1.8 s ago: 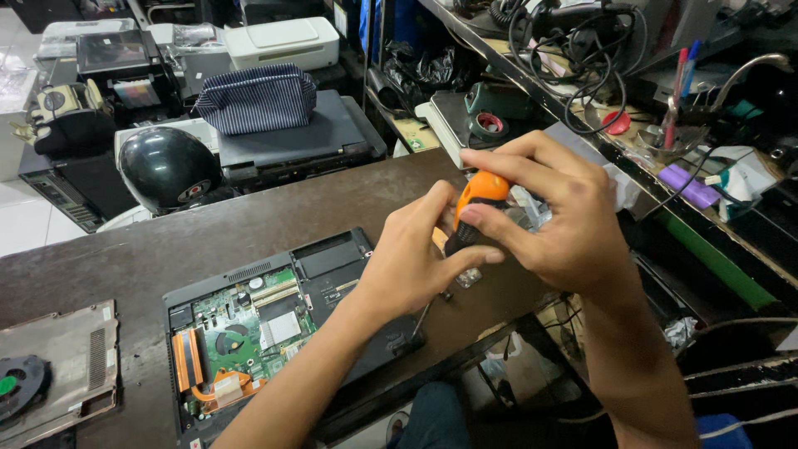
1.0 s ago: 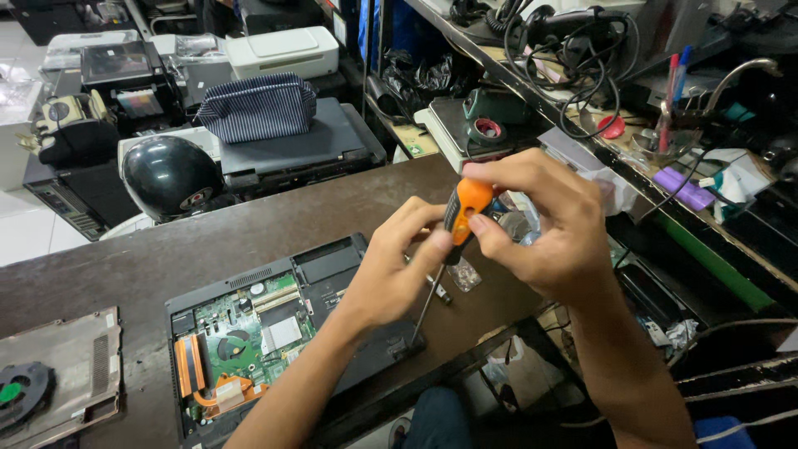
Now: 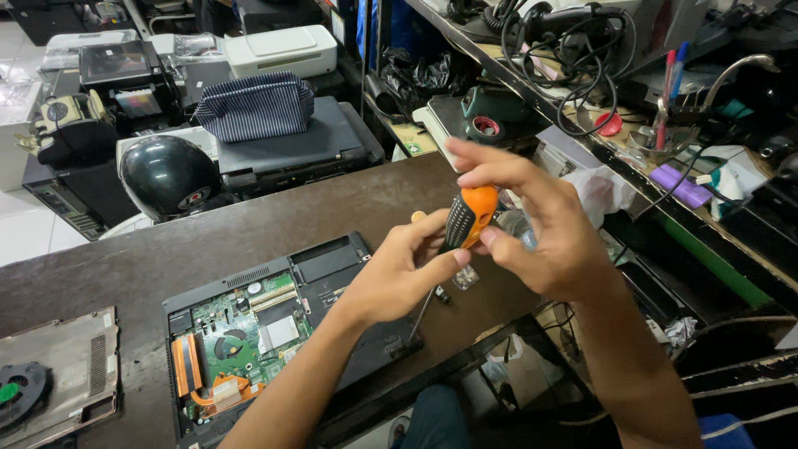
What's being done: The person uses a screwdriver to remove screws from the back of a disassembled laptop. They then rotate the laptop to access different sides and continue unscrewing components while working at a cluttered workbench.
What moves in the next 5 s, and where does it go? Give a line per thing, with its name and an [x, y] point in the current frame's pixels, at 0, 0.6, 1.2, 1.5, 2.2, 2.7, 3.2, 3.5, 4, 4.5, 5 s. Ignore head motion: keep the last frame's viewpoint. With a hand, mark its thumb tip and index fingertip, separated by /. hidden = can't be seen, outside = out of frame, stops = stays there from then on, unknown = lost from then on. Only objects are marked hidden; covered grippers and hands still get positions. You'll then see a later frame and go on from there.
orange and black screwdriver: [458, 237] [463, 236] [454, 227] [448, 228] [450, 223] [460, 225] [452, 228] [447, 235] [446, 239] [434, 230] [437, 231]
left hand: [468, 254]/[481, 219] [472, 259]/[472, 212] [472, 244]/[460, 217] [483, 244]/[437, 236] [451, 235]/[461, 192] [456, 244]/[467, 200] [453, 252]/[468, 217] [469, 254]/[447, 237] [464, 263]/[441, 240] [460, 250]/[429, 229] [462, 251]/[431, 229]
right hand: [490, 232]/[466, 183] [489, 216]/[486, 145] [459, 212]/[469, 171] [448, 210]/[480, 172] [481, 202]/[480, 150] [477, 208]/[491, 152] [477, 213]/[468, 156] [466, 215]/[462, 170] [444, 224]/[462, 182] [434, 213]/[459, 163] [448, 202]/[469, 157]

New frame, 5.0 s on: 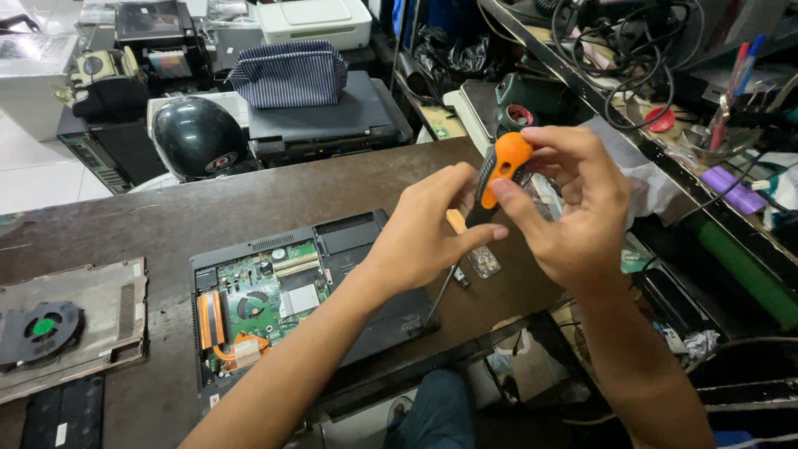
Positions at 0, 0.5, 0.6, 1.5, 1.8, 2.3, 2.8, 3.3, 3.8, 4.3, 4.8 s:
orange and black screwdriver: [483, 210] [490, 205] [494, 202] [597, 204] [606, 238] [459, 283] [433, 279] [432, 271] [426, 265] [431, 262] [427, 256]
left hand: [505, 232]/[475, 207] [508, 223]/[499, 196] [495, 215]/[505, 186] [421, 348]/[426, 284] [400, 353]/[416, 296] [403, 354]/[416, 306] [222, 333]/[198, 313] [208, 322]/[193, 303] [205, 315]/[195, 297] [199, 314]/[189, 297] [200, 300]/[192, 288]
right hand: [499, 179]/[529, 134] [517, 176]/[536, 115] [523, 179]/[527, 123] [638, 204]/[682, 154] [631, 231]/[656, 190] [440, 290]/[439, 266] [400, 268]/[407, 250] [398, 261]/[419, 257] [389, 256]/[413, 250] [392, 254]/[409, 246] [389, 251]/[411, 242]

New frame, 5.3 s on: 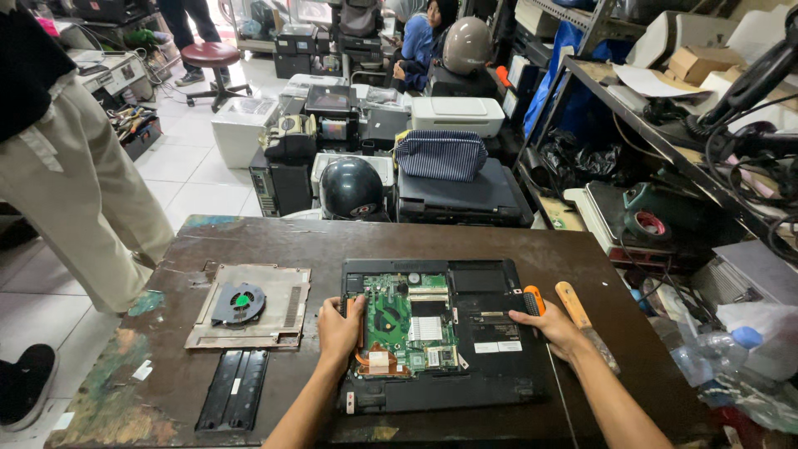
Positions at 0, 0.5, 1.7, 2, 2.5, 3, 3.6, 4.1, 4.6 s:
orange and black screwdriver: [541, 327] [557, 328] [566, 332] [567, 332] [566, 334] [567, 333] [546, 323] [524, 301] [513, 301]
left hand: [364, 297]/[342, 301] [365, 297]/[344, 291] [363, 305]/[348, 296] [336, 267]/[351, 264] [349, 256]/[348, 271] [346, 253]/[349, 263] [353, 290]/[347, 266] [352, 327]/[326, 299] [356, 337]/[331, 311]
right hand: [500, 311]/[513, 306] [524, 306]/[536, 290] [545, 313]/[549, 297] [539, 311]/[550, 296] [534, 313]/[548, 297] [539, 313]/[550, 296] [515, 301]/[521, 293] [487, 285]/[495, 282] [489, 292]/[496, 291]

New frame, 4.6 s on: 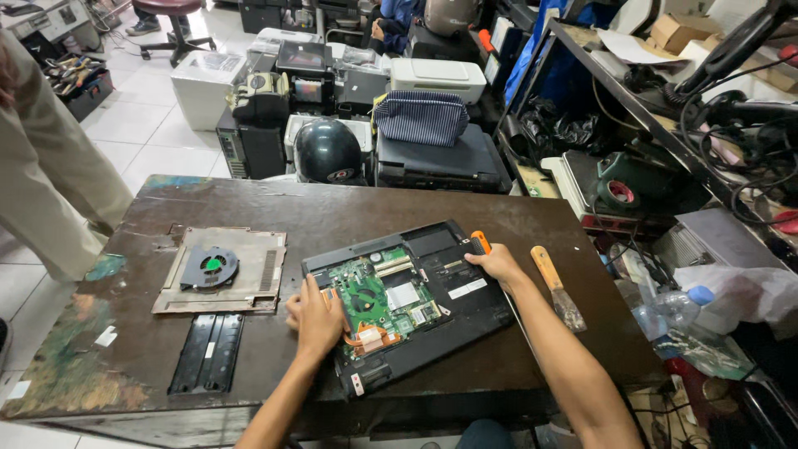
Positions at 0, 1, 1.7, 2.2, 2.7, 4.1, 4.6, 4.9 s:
orange and black screwdriver: [491, 267] [540, 352] [497, 262] [497, 244] [498, 264] [455, 309] [378, 278] [381, 267]
left hand: [336, 302]/[310, 277] [341, 239]/[338, 250] [320, 336]/[339, 336] [356, 409]/[346, 352] [366, 413]/[360, 370] [348, 399]/[345, 384] [340, 295]/[368, 272] [369, 271]/[380, 263]
right hand: [469, 258]/[476, 257] [514, 326]/[514, 325] [471, 248]/[475, 237] [467, 219]/[473, 211] [503, 220]/[513, 231] [446, 289]/[466, 282] [338, 277]/[390, 223] [344, 256]/[389, 213]

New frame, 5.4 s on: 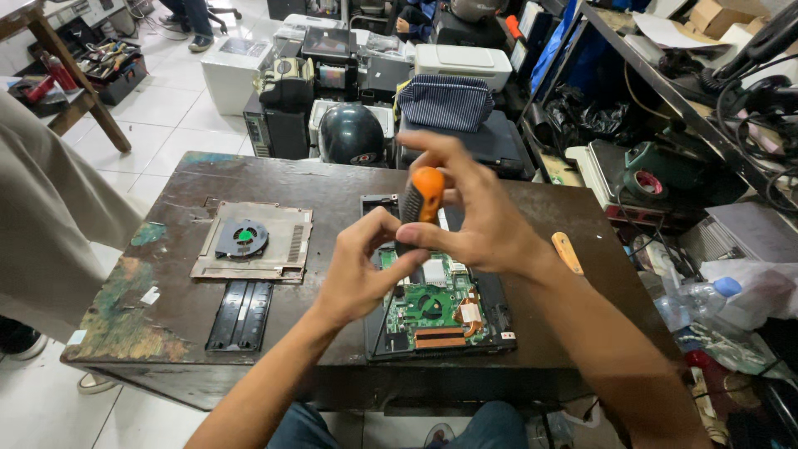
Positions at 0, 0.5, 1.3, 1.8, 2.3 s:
orange and black screwdriver: [411, 231] [415, 249] [419, 238] stops
left hand: [426, 257]/[407, 239] [407, 249]/[422, 252] [403, 239]/[436, 243] [422, 260]/[423, 235] [411, 246]/[430, 223]
right hand: [396, 231]/[404, 167] [420, 239]/[392, 202] [429, 195]/[436, 185] [422, 210]/[437, 200] [440, 210]/[422, 186]

